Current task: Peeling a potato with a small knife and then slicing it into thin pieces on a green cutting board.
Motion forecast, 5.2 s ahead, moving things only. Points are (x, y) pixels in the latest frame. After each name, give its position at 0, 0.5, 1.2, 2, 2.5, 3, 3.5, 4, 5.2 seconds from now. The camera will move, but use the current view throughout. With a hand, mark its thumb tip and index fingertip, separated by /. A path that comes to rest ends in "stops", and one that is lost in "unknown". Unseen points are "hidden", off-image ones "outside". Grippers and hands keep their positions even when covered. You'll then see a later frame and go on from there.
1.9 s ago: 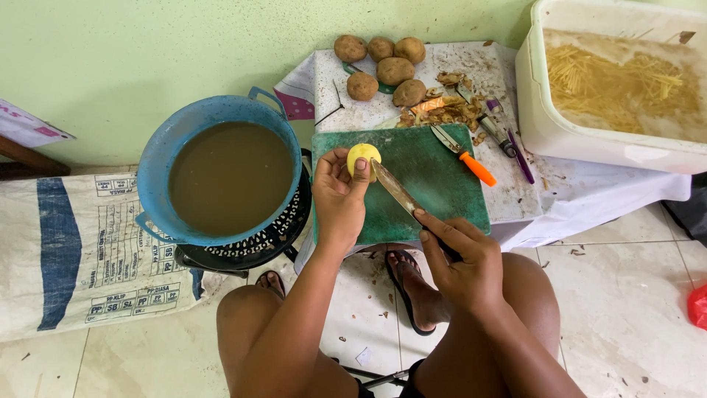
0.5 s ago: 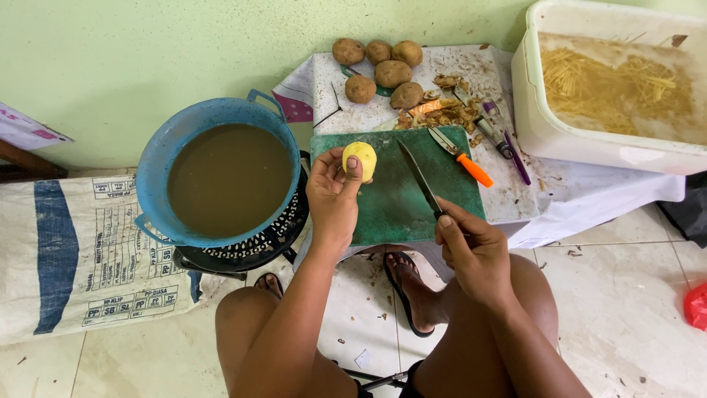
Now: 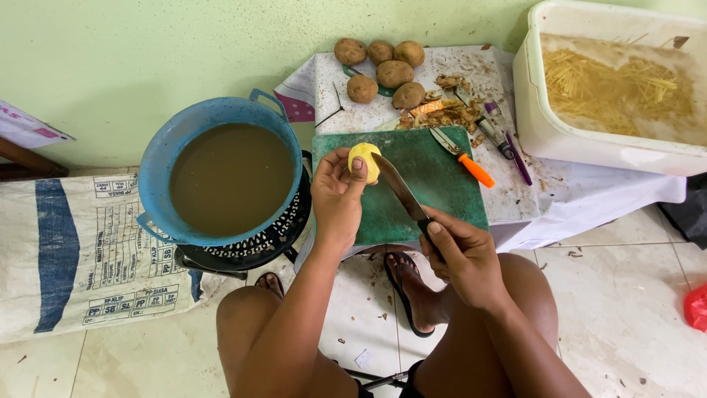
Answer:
black-handled knife: (415, 210) (428, 202) (435, 202) (419, 205) (413, 211) (408, 213) (412, 209) stops
left hand: (361, 159)/(354, 151) (353, 155)/(349, 152) (364, 160)/(348, 150) (349, 157)/(360, 142) (343, 160)/(357, 143) (348, 157)/(364, 148) (352, 157)/(370, 150) stops
right hand: (433, 227)/(419, 207) (443, 224)/(434, 200) (449, 222)/(441, 199) (429, 230)/(424, 210) (425, 233)/(417, 215) (421, 234)/(411, 217) (426, 232)/(416, 214) stops

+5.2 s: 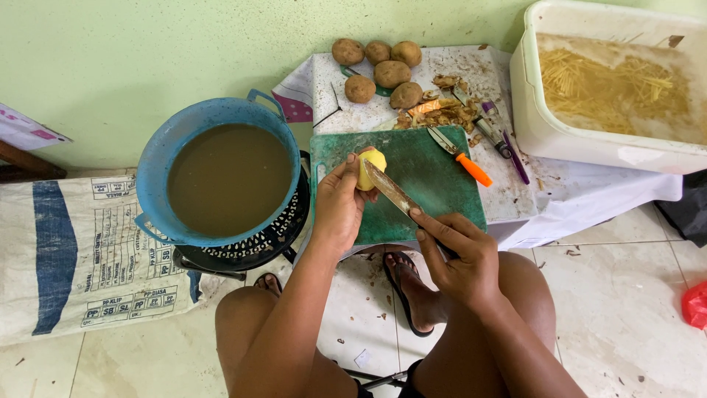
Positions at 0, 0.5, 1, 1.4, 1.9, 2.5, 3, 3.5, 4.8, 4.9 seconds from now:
peeled yellow potato: (371, 168) (375, 170) (375, 170) (360, 165) (352, 163) (350, 164) (352, 163) (354, 163) (364, 167) (365, 168)
black-handled knife: (410, 208) (409, 203) (447, 191) (405, 211) (404, 212) (403, 212) (405, 212) (406, 211) (408, 213) (422, 207)
left hand: (353, 158)/(371, 152) (357, 159)/(375, 153) (358, 160)/(378, 153) (339, 156)/(360, 149) (330, 155)/(349, 142) (329, 155)/(349, 142) (330, 156)/(350, 143) (334, 157)/(351, 142) (342, 157)/(365, 147) (342, 154)/(367, 145)
right hand: (422, 229)/(413, 213) (422, 226)/(415, 209) (458, 208)/(451, 183) (417, 234)/(409, 218) (421, 234)/(408, 218) (421, 234)/(408, 217) (422, 234)/(409, 218) (423, 232)/(409, 216) (423, 231)/(413, 214) (434, 223)/(425, 204)

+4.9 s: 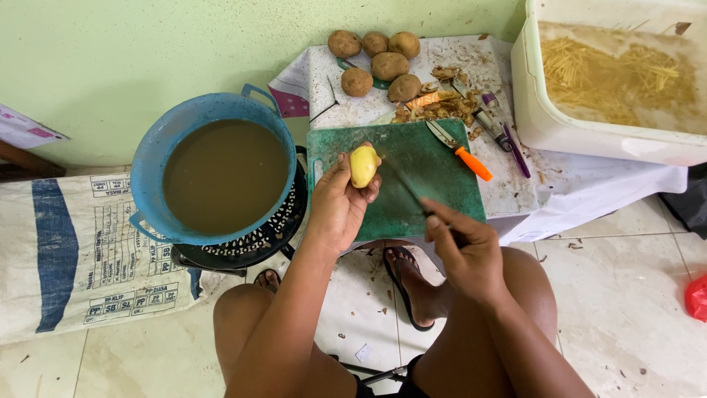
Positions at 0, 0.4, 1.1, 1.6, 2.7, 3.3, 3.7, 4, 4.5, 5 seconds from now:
peeled yellow potato: (363, 166) (366, 164) (352, 157) stops
black-handled knife: (422, 206) (427, 200) (402, 214) (421, 210) (408, 207) (408, 207) (408, 206) (409, 206) (427, 202) (434, 191)
left hand: (340, 153)/(366, 143) (345, 155)/(367, 152) (335, 153)/(344, 156) (336, 152)/(341, 156) (343, 158)/(339, 144) (346, 160)/(336, 143) (351, 163)/(338, 147) (356, 165)/(341, 148) (350, 163)/(341, 147) (334, 156)/(349, 151)
right hand: (434, 223)/(424, 203) (441, 220)/(432, 197) (417, 235)/(407, 218) (433, 231)/(425, 212) (423, 229)/(412, 212) (424, 230)/(413, 212) (424, 229)/(413, 211) (424, 230)/(413, 211) (447, 217)/(432, 193) (438, 216)/(440, 193)

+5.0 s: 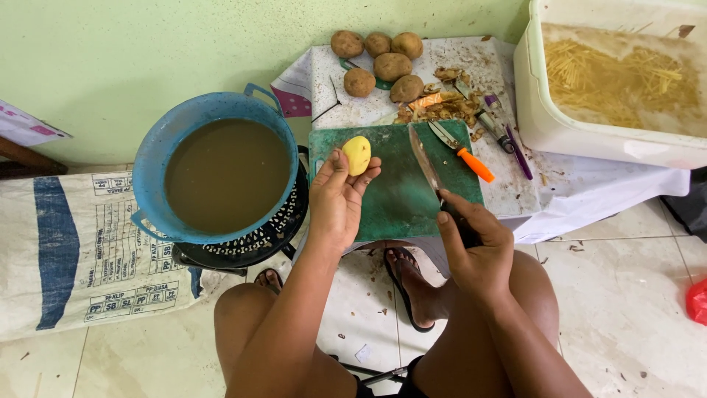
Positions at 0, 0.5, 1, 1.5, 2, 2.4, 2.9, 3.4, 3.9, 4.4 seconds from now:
peeled yellow potato: (356, 155) (356, 153) (344, 149) (360, 153) (361, 153) (360, 153) (360, 154) (357, 152) (371, 160) (381, 166)
black-handled knife: (437, 190) (425, 200) (423, 202) (417, 203) (415, 205) (414, 204) (415, 205) (421, 203) (413, 209) (417, 204)
left hand: (337, 154)/(352, 149) (360, 155)/(346, 136) (353, 150)/(335, 129) (344, 149)/(355, 144) (345, 152)/(351, 138) (347, 155)/(350, 138) (352, 159)/(348, 137) (340, 153)/(352, 135) (351, 156)/(368, 145) (362, 160)/(379, 152)
right hand: (442, 215)/(443, 192) (435, 220)/(429, 206) (434, 222)/(427, 208) (430, 228)/(420, 211) (429, 230)/(418, 213) (427, 229)/(418, 213) (427, 231)/(418, 212) (434, 231)/(426, 212) (424, 232)/(416, 217) (430, 229)/(421, 213)

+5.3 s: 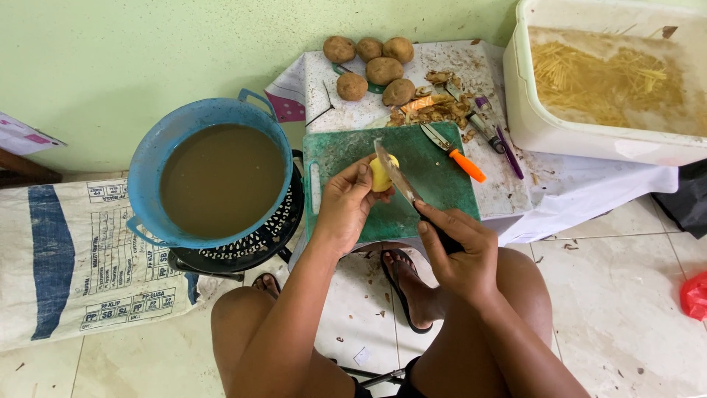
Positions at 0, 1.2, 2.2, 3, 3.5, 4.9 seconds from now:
peeled yellow potato: (382, 172) (358, 155) stops
left hand: (367, 166)/(381, 154) (336, 149)/(356, 149) (342, 153)/(359, 152) (343, 156)/(359, 154) (336, 151)/(358, 154) (341, 152)/(361, 148)
right hand: (424, 222)/(418, 204) (421, 230)/(412, 216) (422, 229)/(412, 211) (421, 230)/(412, 214) (435, 230)/(427, 206) (435, 220)/(433, 199)

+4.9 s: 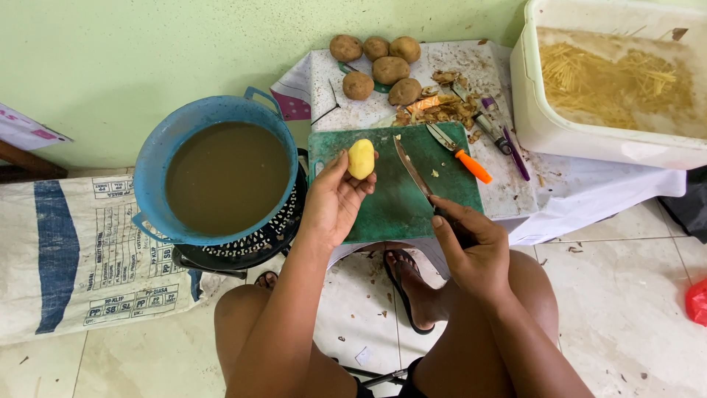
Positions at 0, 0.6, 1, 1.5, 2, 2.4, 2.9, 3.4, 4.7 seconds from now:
black-handled knife: (429, 196) (426, 197) (409, 212) (420, 202) (405, 216) (416, 203) (413, 207) (408, 213) (413, 203)
left hand: (343, 152)/(363, 148) (332, 149)/(370, 154) (329, 152)/(366, 145) (330, 152)/(365, 148) (325, 152)/(359, 152) (330, 150)/(364, 149) (333, 147)/(367, 152) (336, 150)/(367, 158) (343, 156)/(369, 166)
right hand: (437, 220)/(435, 199) (437, 222)/(433, 203) (421, 232)/(413, 217) (433, 228)/(427, 212) (418, 235)/(410, 220) (433, 229)/(424, 213) (427, 230)/(418, 215) (420, 233)/(412, 216) (425, 228)/(417, 211)

